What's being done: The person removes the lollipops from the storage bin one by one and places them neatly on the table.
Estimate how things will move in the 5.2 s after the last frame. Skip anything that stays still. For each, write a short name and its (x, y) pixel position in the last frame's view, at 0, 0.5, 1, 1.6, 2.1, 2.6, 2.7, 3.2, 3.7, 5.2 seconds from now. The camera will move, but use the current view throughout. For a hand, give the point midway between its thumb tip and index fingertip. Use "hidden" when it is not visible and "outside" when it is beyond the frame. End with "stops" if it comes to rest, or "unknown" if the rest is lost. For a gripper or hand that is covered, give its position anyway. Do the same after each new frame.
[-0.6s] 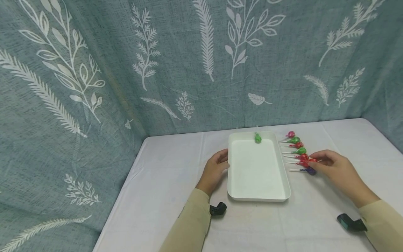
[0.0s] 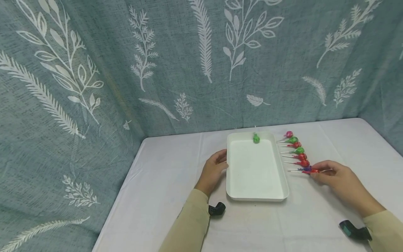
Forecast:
right hand: (299, 168) (299, 173) (301, 173) (302, 171) (303, 168) (298, 160) (295, 158) (281, 153) (268, 141) (246, 127)

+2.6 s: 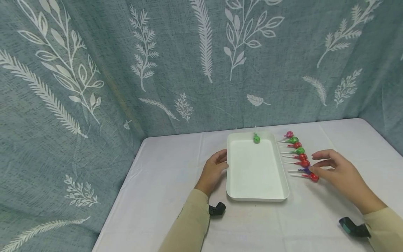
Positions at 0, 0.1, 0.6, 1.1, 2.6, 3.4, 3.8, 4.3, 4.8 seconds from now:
green lollipop: (256, 137) (256, 137) (256, 137) (256, 137) (256, 137) (253, 139) (251, 144) (247, 143) (249, 140)
right hand: (299, 160) (296, 158) (281, 152) (269, 141) (246, 127) (241, 140) (241, 145) (239, 144) (241, 141)

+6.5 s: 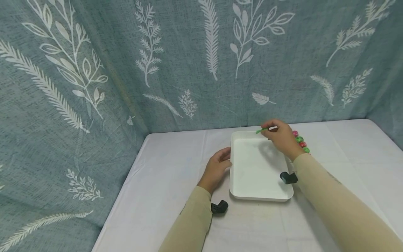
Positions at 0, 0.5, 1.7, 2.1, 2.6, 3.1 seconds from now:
green lollipop: (262, 130) (265, 129) (285, 137) (292, 137) (301, 140) (309, 149)
right hand: (252, 129) (254, 128) (273, 135) (280, 136) (288, 138) (297, 147)

